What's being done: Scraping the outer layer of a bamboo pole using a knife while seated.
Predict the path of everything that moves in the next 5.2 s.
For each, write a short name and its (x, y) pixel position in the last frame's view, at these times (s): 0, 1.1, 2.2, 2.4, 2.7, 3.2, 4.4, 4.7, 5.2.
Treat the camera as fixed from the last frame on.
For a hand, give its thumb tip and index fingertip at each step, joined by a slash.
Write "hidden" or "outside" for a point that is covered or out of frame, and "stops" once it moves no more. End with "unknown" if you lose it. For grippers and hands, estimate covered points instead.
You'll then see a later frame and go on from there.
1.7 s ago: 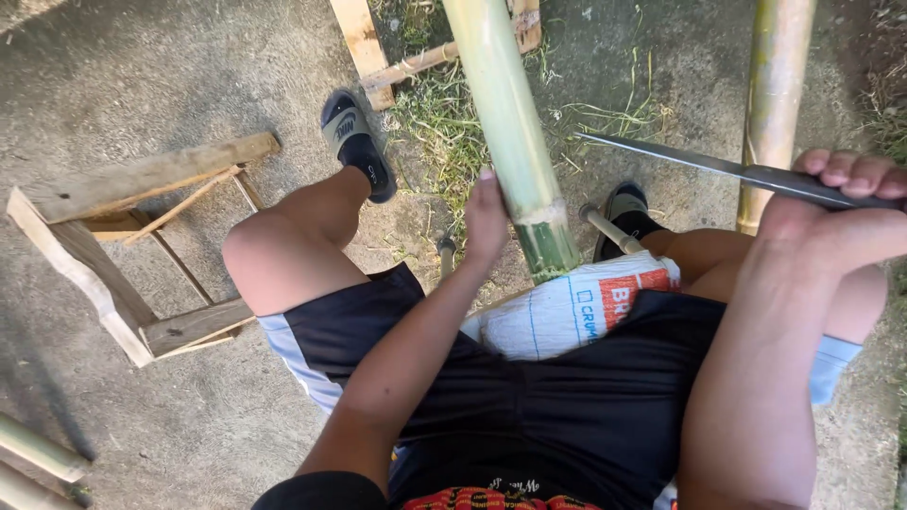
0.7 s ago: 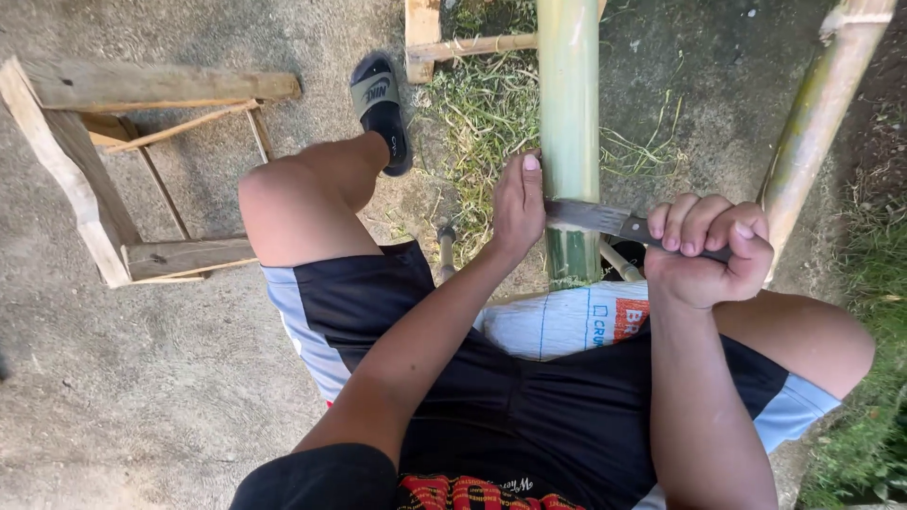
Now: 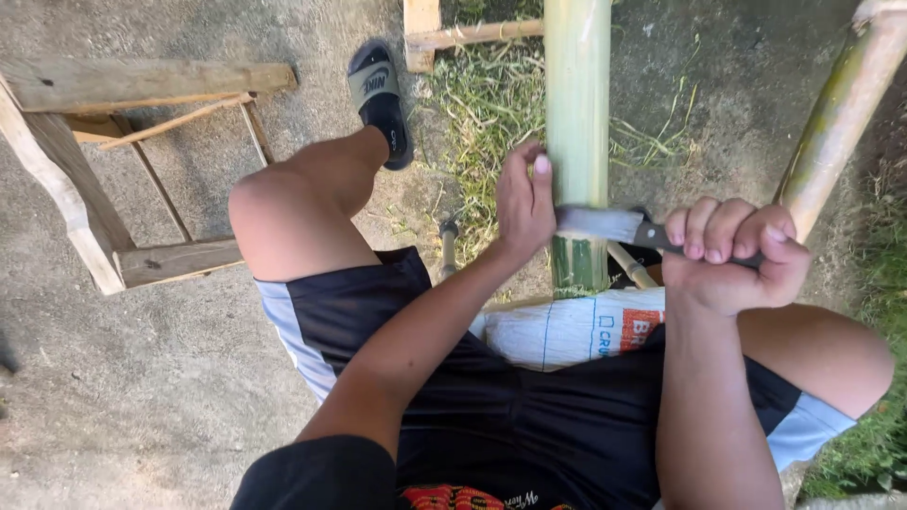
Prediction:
knife with dark handle: (635, 229) (765, 212) (769, 171) (816, 192) (704, 216) (646, 177) (662, 204) (647, 204) (662, 187)
left hand: (541, 155)/(537, 137) (502, 130)/(513, 121) (489, 53)/(487, 11) (534, 110)/(517, 89) (474, 146)/(486, 122) (544, 109)/(539, 87) (522, 134)/(532, 116) (536, 116)/(546, 102) (531, 75)/(537, 53)
right hand: (776, 224)/(743, 253) outside/(903, 264) outside/(895, 241) outside (903, 222)/(835, 249) (795, 174)/(753, 200) (839, 215)/(787, 232) (792, 224)/(761, 237) (816, 210)/(779, 225)

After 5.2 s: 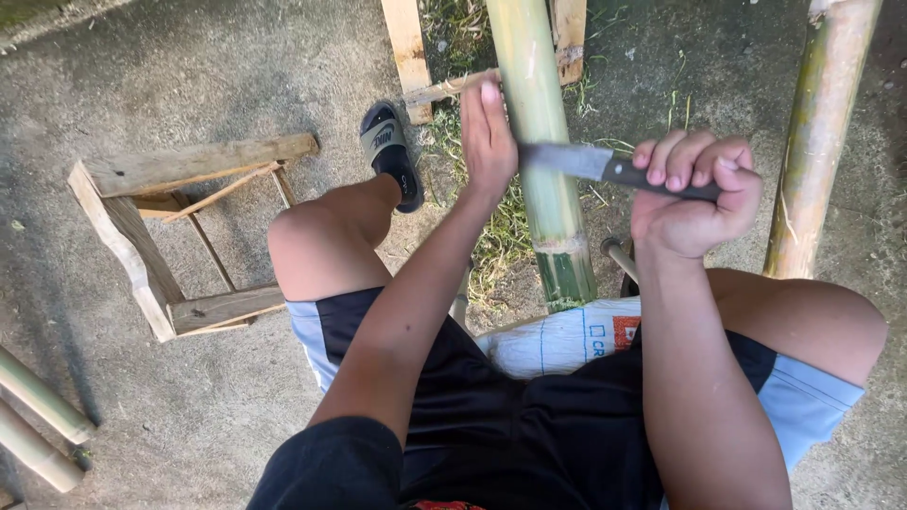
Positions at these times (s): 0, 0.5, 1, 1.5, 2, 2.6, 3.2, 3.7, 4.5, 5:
knife with dark handle: (607, 167) (593, 166) (613, 161) (793, 182) (823, 186) (782, 214) (775, 213) (848, 180) (786, 179) (763, 191)
left hand: (485, 92)/(493, 77) (491, 112)/(495, 97) (483, 100)/(484, 85) (610, 237)/(575, 203) (641, 213)/(591, 229) (682, 188)/(699, 135) (683, 212)/(683, 210) (477, 198)/(482, 187) (590, 272)/(600, 240) (515, 221)/(507, 234)
right hand: (728, 159)/(705, 180) (703, 160)/(682, 183) (747, 158)/(711, 183) outside outside outside outside outside outside outside/(889, 163)

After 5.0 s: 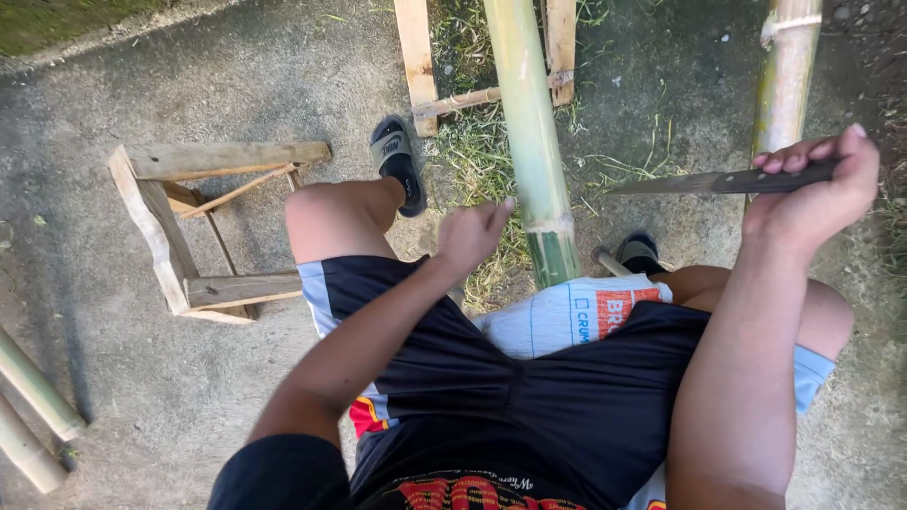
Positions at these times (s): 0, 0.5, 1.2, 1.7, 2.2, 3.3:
knife with dark handle: (723, 183) (705, 173) (680, 145) (589, 216) (574, 209) (582, 297)
thick green bamboo pole: (530, 127) (517, 130) (513, 196) (526, 241) (528, 235) (549, 252)
white printed sack: (570, 313) (570, 313) (570, 313) (545, 349) (557, 404) (556, 389)
left hand: (503, 212)/(496, 224) (559, 253)/(539, 243) (522, 254)/(528, 249) (553, 396)/(505, 316) (560, 451)/(535, 419) (540, 420)/(535, 388)
right hand: (862, 143)/(829, 156) (830, 156)/(797, 158) (724, 177)/(709, 174) (577, 236)/(576, 241) (527, 273)/(553, 254) (565, 331)/(572, 314)

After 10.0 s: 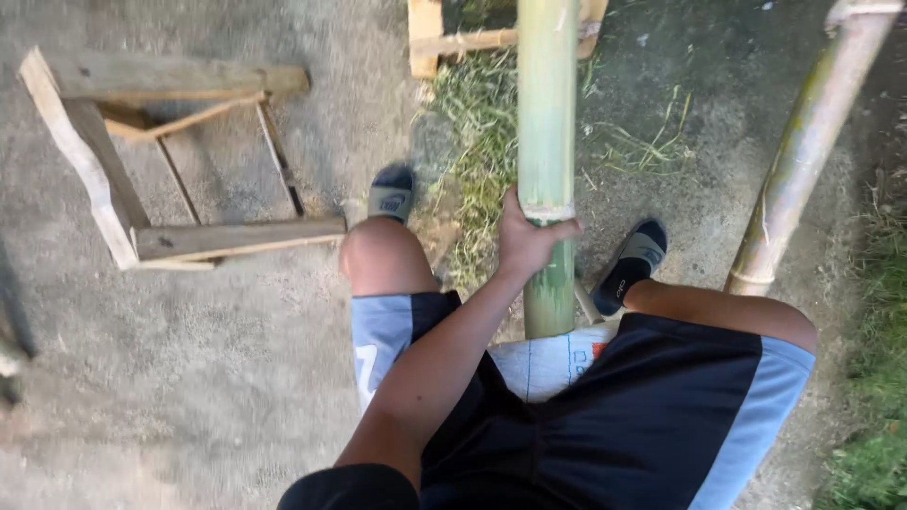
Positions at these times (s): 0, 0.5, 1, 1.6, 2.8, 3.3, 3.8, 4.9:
knife with dark handle: hidden hidden hidden (678, 220) (554, 288) (568, 292) (567, 288) (572, 274)
thick green bamboo pole: (547, 149) (549, 162) (519, 174) (516, 165) (485, 187) stops
left hand: (581, 227)/(530, 186) (584, 214)/(532, 176) (560, 273)/(515, 227) (537, 288)/(534, 255) (437, 240)/(439, 231) (495, 232)/(496, 223) (493, 229)/(493, 218) (486, 214)/(491, 209)

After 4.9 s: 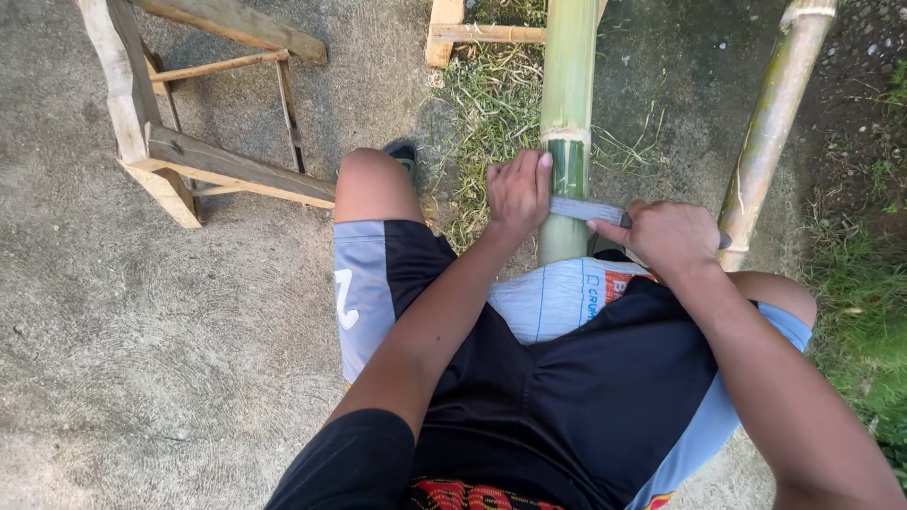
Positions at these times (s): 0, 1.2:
knife with dark handle: (621, 217) (622, 163)
left hand: (546, 157)/(545, 161) (549, 98)/(547, 112)
right hand: (592, 229)/(642, 230) (592, 174)/(644, 176)

